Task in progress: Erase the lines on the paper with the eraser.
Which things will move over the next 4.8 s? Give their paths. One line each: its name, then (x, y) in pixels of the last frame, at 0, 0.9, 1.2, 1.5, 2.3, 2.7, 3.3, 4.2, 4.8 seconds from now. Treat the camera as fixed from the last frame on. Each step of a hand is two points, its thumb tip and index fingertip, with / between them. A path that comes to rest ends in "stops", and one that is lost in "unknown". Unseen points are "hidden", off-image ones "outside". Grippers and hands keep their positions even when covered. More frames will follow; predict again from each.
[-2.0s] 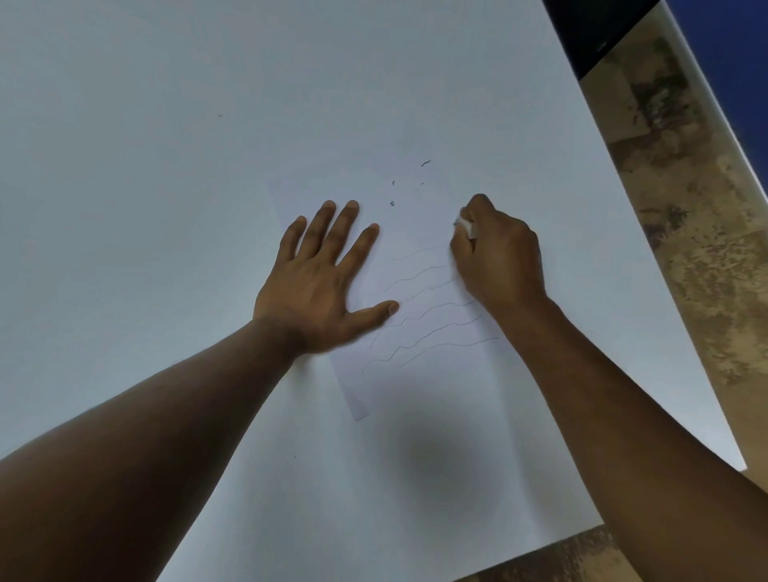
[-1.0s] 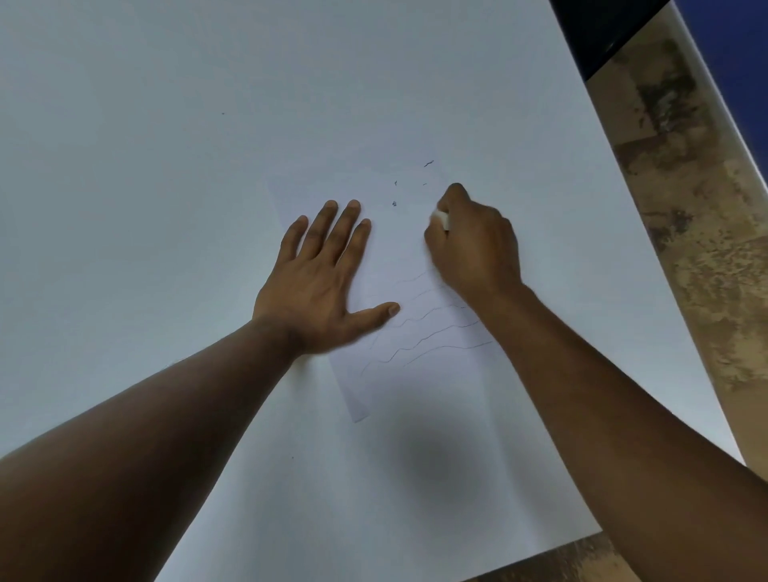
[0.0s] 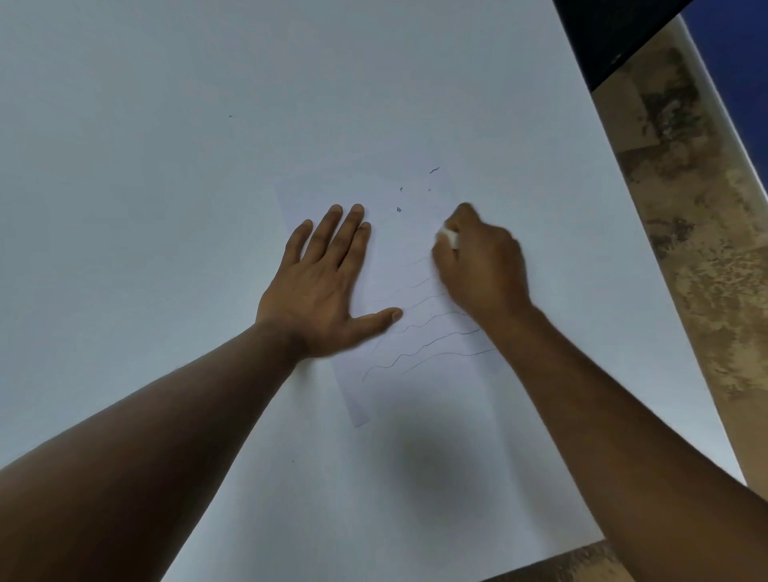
small white eraser: (449, 238) (440, 242) (440, 241) (447, 238) (448, 234) (460, 234) (457, 228) (343, 293) (368, 280)
left hand: (396, 301)/(361, 217) (394, 298)/(362, 218) (368, 259)/(362, 227) (438, 227)/(434, 254) (422, 227)/(435, 234) (363, 260)/(358, 216) (345, 319)/(317, 258) (351, 323)/(320, 258) (361, 330)/(328, 255)
right hand: (444, 231)/(453, 230) (445, 240)/(431, 234) (446, 241)/(433, 234) (448, 244)/(436, 242) (451, 234)/(444, 235) (459, 235)/(454, 223) (461, 232)/(449, 219) (340, 287)/(344, 286) (358, 280)/(366, 275)

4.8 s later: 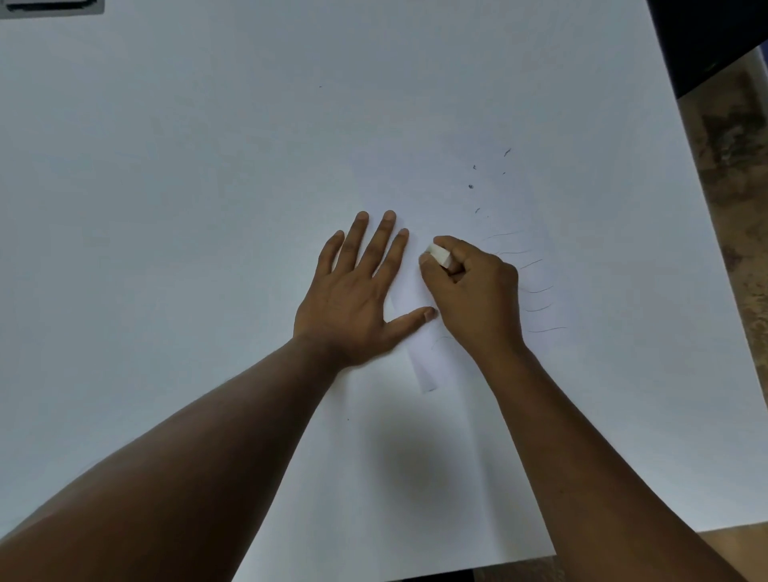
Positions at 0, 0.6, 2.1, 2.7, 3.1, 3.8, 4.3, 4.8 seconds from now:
small white eraser: (440, 256) (470, 246) (485, 241) (488, 241) (460, 253) (431, 256) (495, 229) (502, 208)
right hand: (432, 253)/(437, 251) (470, 245)/(470, 259) (490, 244)/(485, 246) (487, 236)/(494, 238) (455, 252)/(458, 243) (424, 251)/(428, 242) (491, 229)/(494, 227) (496, 209)/(495, 204)

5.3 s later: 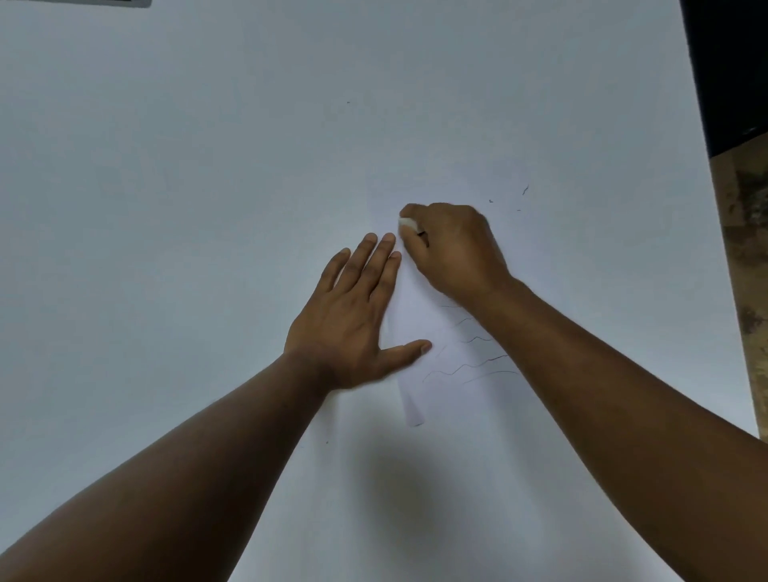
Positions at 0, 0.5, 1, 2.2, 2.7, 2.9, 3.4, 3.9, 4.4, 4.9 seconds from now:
small white eraser: (409, 226) (415, 236) (412, 231) (414, 200) (454, 204) (503, 167) (483, 300) (484, 310) (453, 317) (467, 297)
left hand: (424, 332)/(392, 245) (424, 332)/(392, 248) (424, 332)/(392, 249) (424, 331)/(391, 248) (424, 332)/(390, 248) (423, 334)/(391, 249) (422, 331)/(412, 257) (422, 363)/(416, 270) (427, 380)/(408, 282) (426, 379)/(409, 282)
right hand: (410, 220)/(411, 232) (415, 235)/(411, 236) (409, 230)/(405, 233) (415, 194)/(418, 203) (455, 202)/(458, 215) (504, 166)/(498, 179) (490, 295)/(478, 287) (490, 311)/(479, 300) (443, 314)/(450, 314) (465, 290)/(474, 294)

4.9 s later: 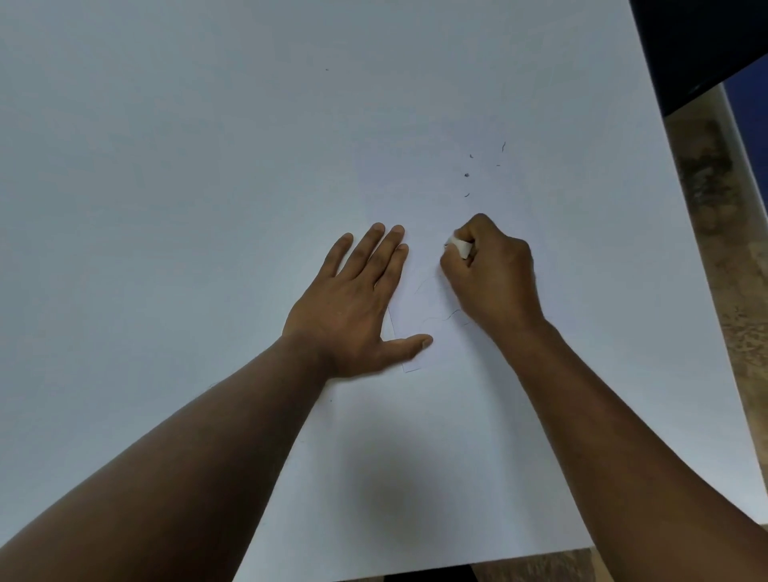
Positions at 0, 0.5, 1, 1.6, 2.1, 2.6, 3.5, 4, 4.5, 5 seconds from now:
small white eraser: (458, 247) (451, 253) (429, 265) (475, 245) (452, 265) (504, 241) (484, 235) (491, 234) (506, 242) (524, 238)
left hand: (426, 327)/(400, 238) (427, 327)/(404, 239) (428, 329)/(402, 240) (453, 295)/(425, 207) (457, 299)/(442, 214) (455, 299)/(442, 211) (455, 299)/(434, 209) (456, 298)/(434, 209) (457, 299)/(433, 208) (456, 298)/(451, 219)
right hand: (457, 240)/(465, 244) (447, 248)/(455, 251) (422, 261)/(423, 257) (477, 240)/(470, 237) (444, 260)/(452, 266) (499, 238)/(508, 253) (485, 230)/(490, 243) (490, 231)/(496, 245) (504, 237)/(509, 254) (524, 232)/(528, 249)

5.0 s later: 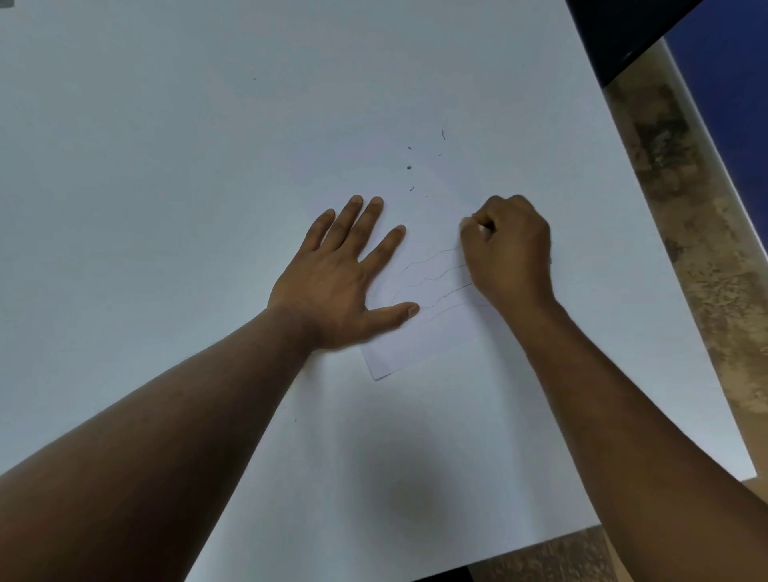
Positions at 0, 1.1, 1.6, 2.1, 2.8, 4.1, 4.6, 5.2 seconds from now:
small white eraser: (475, 227) (419, 254) (395, 269) (404, 265) (454, 194) (458, 192) (432, 229) (426, 210)
left hand: (412, 297)/(399, 216) (411, 297)/(386, 212) (410, 299)/(387, 214) (410, 297)/(387, 213) (412, 296)/(387, 212) (413, 296)/(394, 215) (413, 297)/(394, 214) (413, 298)/(384, 213)
right hand: (474, 221)/(480, 238) (419, 252)/(423, 261) (392, 267)/(397, 274) (403, 259)/(411, 268) (459, 186)/(447, 192) (456, 191)/(466, 195) (428, 229)/(437, 232) (421, 209)/(430, 210)

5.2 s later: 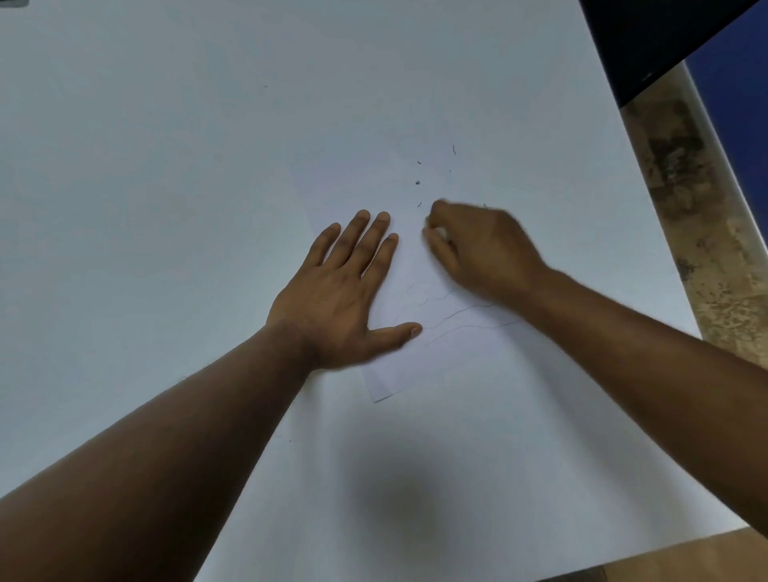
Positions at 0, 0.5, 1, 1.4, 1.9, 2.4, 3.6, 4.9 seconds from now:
small white eraser: (433, 228) (425, 227) (427, 260) (506, 215) (402, 295) (401, 299) (436, 279) (467, 270)
left hand: (416, 318)/(390, 229) (416, 317)/(390, 227) (415, 317)/(392, 226) (417, 317)/(408, 235) (413, 328)/(402, 238) (411, 323)/(403, 235) (417, 326)/(408, 237) (442, 324)/(426, 228)
right hand: (429, 227)/(437, 228) (418, 225)/(427, 224) (419, 256)/(431, 255) (497, 211)/(495, 219) (396, 290)/(400, 285) (394, 290)/(401, 288) (426, 270)/(434, 267) (460, 265)/(469, 267)

